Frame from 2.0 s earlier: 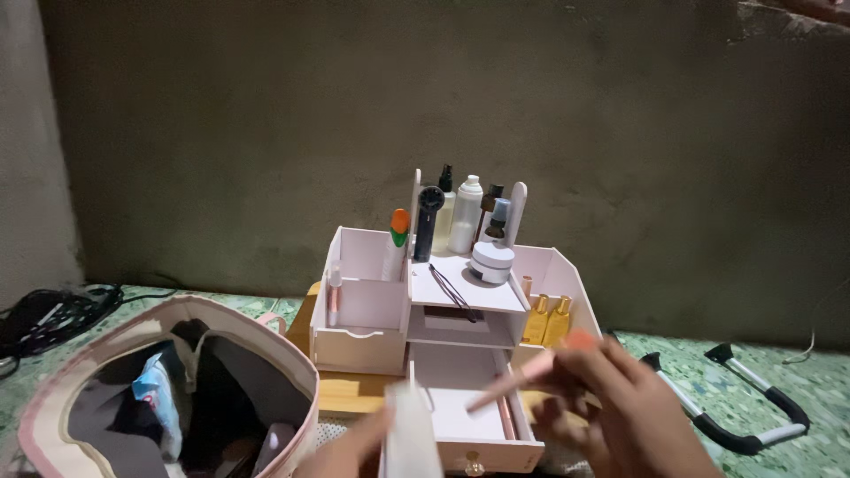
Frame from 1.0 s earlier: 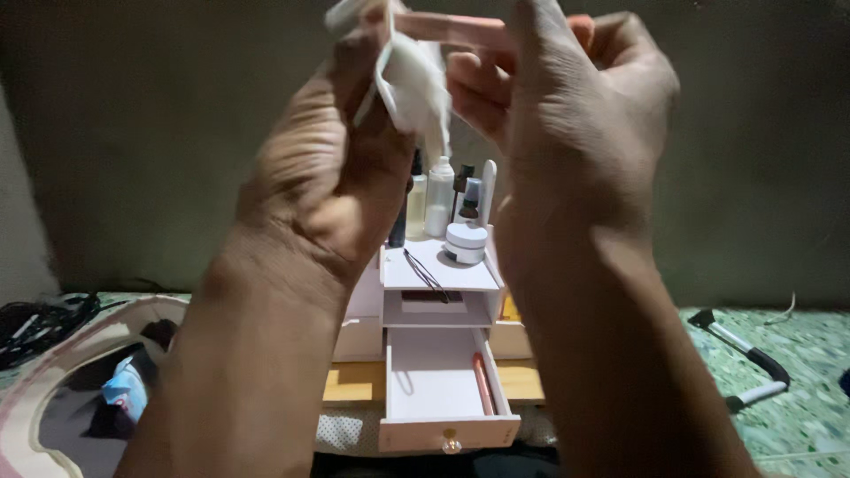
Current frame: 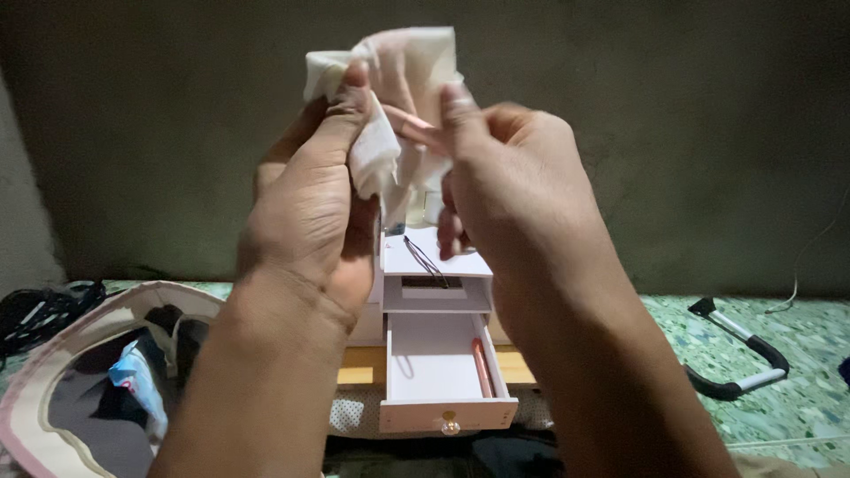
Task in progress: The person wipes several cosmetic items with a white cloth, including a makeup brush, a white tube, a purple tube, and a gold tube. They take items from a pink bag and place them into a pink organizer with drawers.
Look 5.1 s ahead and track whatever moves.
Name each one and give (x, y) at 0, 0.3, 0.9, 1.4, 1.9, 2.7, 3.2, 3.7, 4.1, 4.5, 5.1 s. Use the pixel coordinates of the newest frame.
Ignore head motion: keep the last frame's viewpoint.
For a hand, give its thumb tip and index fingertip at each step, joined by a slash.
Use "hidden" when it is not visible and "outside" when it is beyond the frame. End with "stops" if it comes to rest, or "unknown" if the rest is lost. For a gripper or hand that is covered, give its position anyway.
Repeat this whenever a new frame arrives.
white wipe cloth: (392, 106) (389, 106) (388, 122) (384, 157) (421, 228) (419, 261) (354, 254) (411, 304) (414, 348) (442, 345) (450, 376)
small pink makeup brush: (414, 129) (407, 123) (384, 122) (375, 134) (417, 162) (453, 248) (536, 183) (434, 261) (441, 298) (454, 335) (467, 367)
left hand: (349, 90)/(360, 73) (357, 88)/(369, 74) (361, 112)/(383, 125) (358, 127)/(375, 131) (430, 202)/(425, 204) (429, 199)/(452, 219) (379, 212)/(368, 221) (423, 243)/(423, 261) (435, 286)/(438, 304) (458, 335)/(451, 336) (464, 366)/(446, 363)
right hand: (446, 95)/(423, 155) (427, 101)/(413, 165) (405, 131)/(405, 166) (412, 148)/(405, 216) (438, 135)/(451, 170) (442, 154)/(435, 186) (598, 174)/(584, 187) (453, 268)/(456, 278) (461, 315)/(458, 328) (547, 396)/(547, 419) (559, 408)/(559, 429)

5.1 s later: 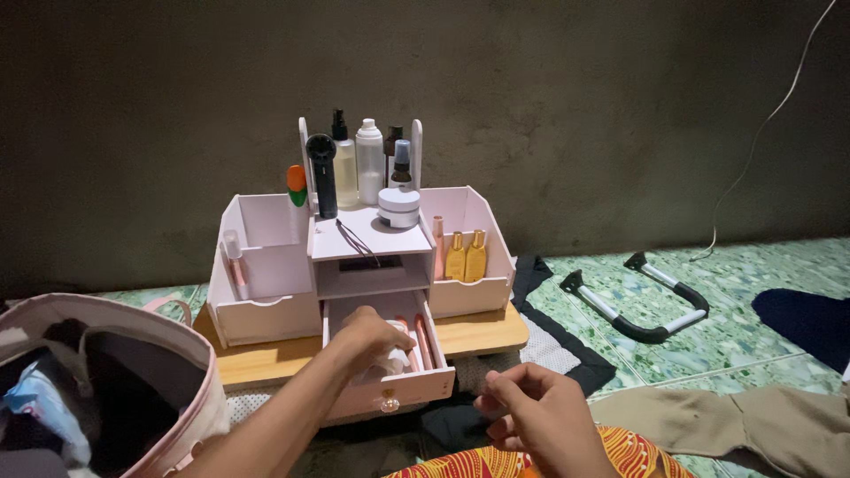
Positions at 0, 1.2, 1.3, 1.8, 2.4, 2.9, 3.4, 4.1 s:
white wipe cloth: (394, 356) (398, 349) (399, 349) (392, 351) (399, 350) (403, 339) (405, 337) (386, 338)
left hand: (407, 344)/(391, 344) (413, 347)/(396, 342) (413, 347)/(396, 343) (406, 346)/(391, 343) (414, 354)/(390, 340) (420, 353)/(399, 346) (417, 352)/(402, 347) (404, 323)/(396, 330)
right hand: (491, 373)/(493, 394) (488, 386)/(493, 411) (487, 388)/(492, 413) (487, 393)/(491, 417) (486, 395)/(490, 420) (487, 402)/(490, 426) (487, 411)/(491, 434) (488, 416)/(491, 435)

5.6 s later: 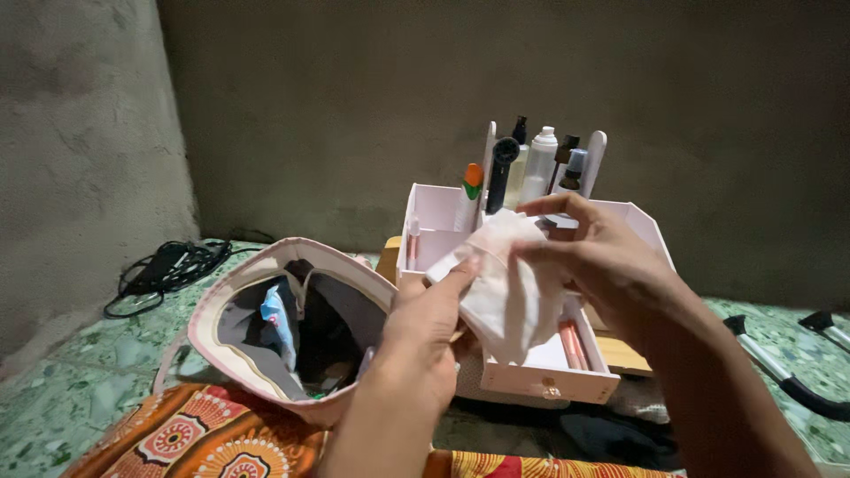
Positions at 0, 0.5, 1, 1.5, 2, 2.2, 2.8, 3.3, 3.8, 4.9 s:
white wipe cloth: (502, 281) (524, 295) (526, 301) (522, 315) (503, 319) (516, 305) (594, 278) (631, 276) (666, 293) (699, 317)
large black makeup brush with orange bristles: hidden hidden hidden hidden hidden hidden hidden hidden (490, 273) (680, 306)
left hand: (474, 255)/(470, 268) (452, 226)/(503, 244) (478, 260)/(490, 263) (481, 255)/(494, 259) (470, 265)/(456, 247) (453, 281)/(452, 278) (348, 343)/(345, 343) (340, 329)/(329, 320) (485, 308)/(469, 294) (656, 314)/(653, 352)
right hand: (516, 245)/(525, 222) (491, 228)/(492, 222) (491, 240)/(490, 232) (501, 245)/(496, 239) (504, 276)/(514, 292) (520, 282)/(533, 281) (619, 257)/(601, 267) (667, 248)/(657, 261) (669, 266)/(675, 222) (727, 279)/(693, 270)

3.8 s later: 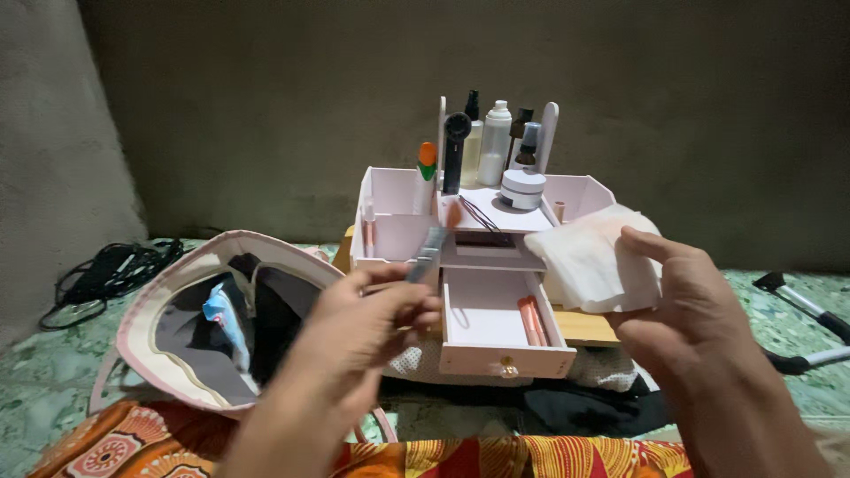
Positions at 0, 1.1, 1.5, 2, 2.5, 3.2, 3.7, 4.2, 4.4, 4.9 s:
white wipe cloth: (594, 260) (636, 283) (589, 246) (567, 232) (547, 238) (577, 255) (547, 225) (496, 205) (506, 193) (505, 266)
large black makeup brush with orange bristles: (428, 252) (600, 271) (518, 235) (511, 268) (510, 241) (457, 262) (543, 282) (457, 224) (466, 234) (491, 260)
left hand: (422, 289)/(410, 276) (576, 280)/(579, 319) (519, 250)/(516, 230) (501, 276)/(502, 269) (505, 263)/(508, 251) (461, 284)/(463, 269) (534, 288)/(549, 265) (469, 233)/(470, 241) (494, 246)/(499, 279) (453, 249)/(508, 270)
right hand: (591, 232)/(603, 189) (659, 243)/(630, 238) (655, 214)/(589, 217) (616, 227)/(571, 214) (572, 227)/(539, 229) (629, 255)/(588, 237) (593, 220)/(552, 212) (525, 212)/(478, 226) (532, 211)/(489, 240) (551, 225)/(517, 233)

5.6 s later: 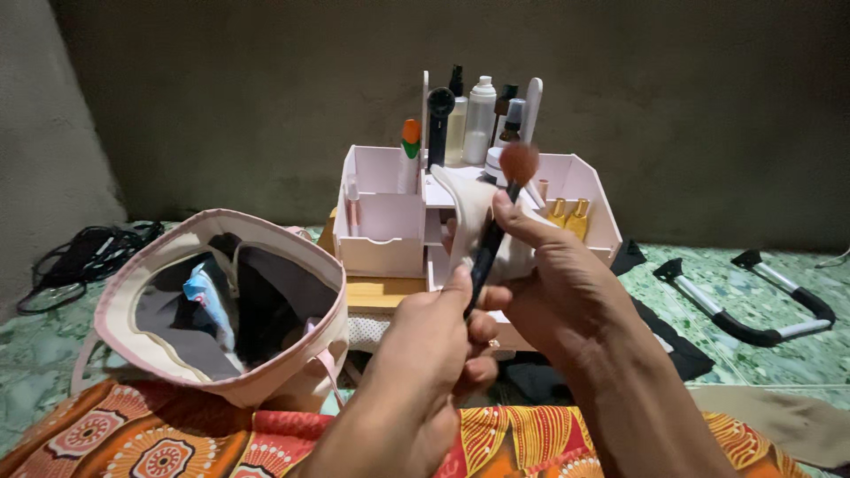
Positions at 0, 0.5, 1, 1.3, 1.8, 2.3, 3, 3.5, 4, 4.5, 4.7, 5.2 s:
white wipe cloth: (478, 228) (469, 243) (467, 247) (482, 278) (483, 291) (471, 266) (471, 264) (470, 295) (489, 261) (461, 293) (467, 289) (459, 299)
large black makeup brush with orange bristles: (493, 236) (501, 229) (475, 215) (497, 245) (491, 245) (511, 263) (509, 259) (492, 249) (521, 246) (489, 265) stops
left hand: (462, 267)/(500, 301) (486, 250)/(430, 249) (460, 232)/(448, 223) (474, 251)/(479, 235) (481, 243)/(479, 257) (485, 256)/(479, 250) (486, 276)/(483, 249) (465, 266)/(460, 272) (473, 316)/(485, 270) (464, 272)/(452, 278) (465, 266)/(451, 271) (452, 267)/(441, 284)
right hand: (503, 197)/(482, 213) (495, 191)/(479, 194) (526, 196)/(485, 233) (525, 204)/(514, 196) (506, 213)/(492, 217) (549, 210)/(546, 233) (525, 212)/(521, 227) (517, 214)/(504, 230) (522, 225)/(511, 231) (624, 202)/(587, 231) (575, 204)/(538, 240) (615, 216)/(577, 246)

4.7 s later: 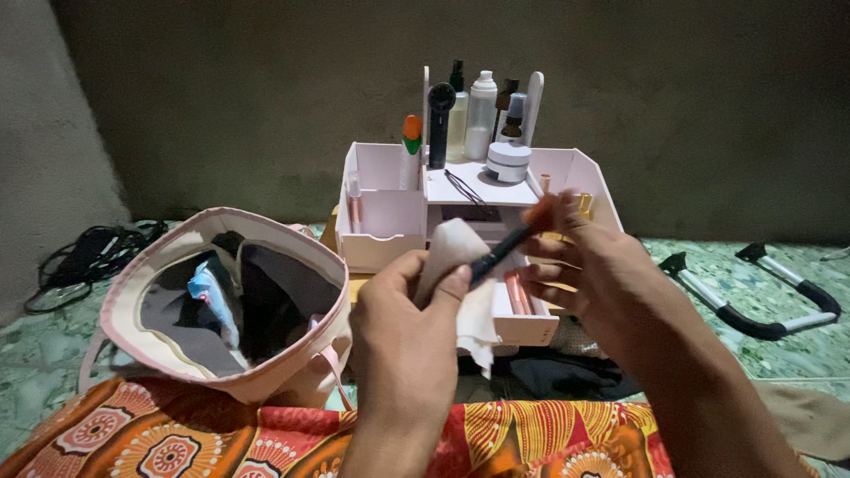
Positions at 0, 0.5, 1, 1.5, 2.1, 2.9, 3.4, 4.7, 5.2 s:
white wipe cloth: (465, 285) (457, 295) (478, 290) (494, 322) (492, 328) (486, 315) (448, 287) (418, 245) (454, 202)
large black makeup brush with orange bristles: (494, 256) (493, 262) (517, 261) (521, 269) (523, 282) (521, 267) (581, 232) (447, 288) (471, 256)
left hand: (463, 262)/(449, 267) (450, 263)/(440, 280) (471, 270)/(492, 278) (486, 305)/(481, 294) (497, 287)/(490, 303) (494, 268)/(481, 284) (421, 244)/(436, 246) (422, 231)/(438, 235) (429, 188)/(497, 207)
right hand: (574, 199)/(537, 236) (614, 211)/(576, 241) (532, 218)/(530, 238) (508, 243)/(521, 271) (522, 238)/(526, 277) (545, 226)/(547, 247) (623, 219)/(614, 241) (450, 318)/(475, 312) (490, 257)/(489, 270)

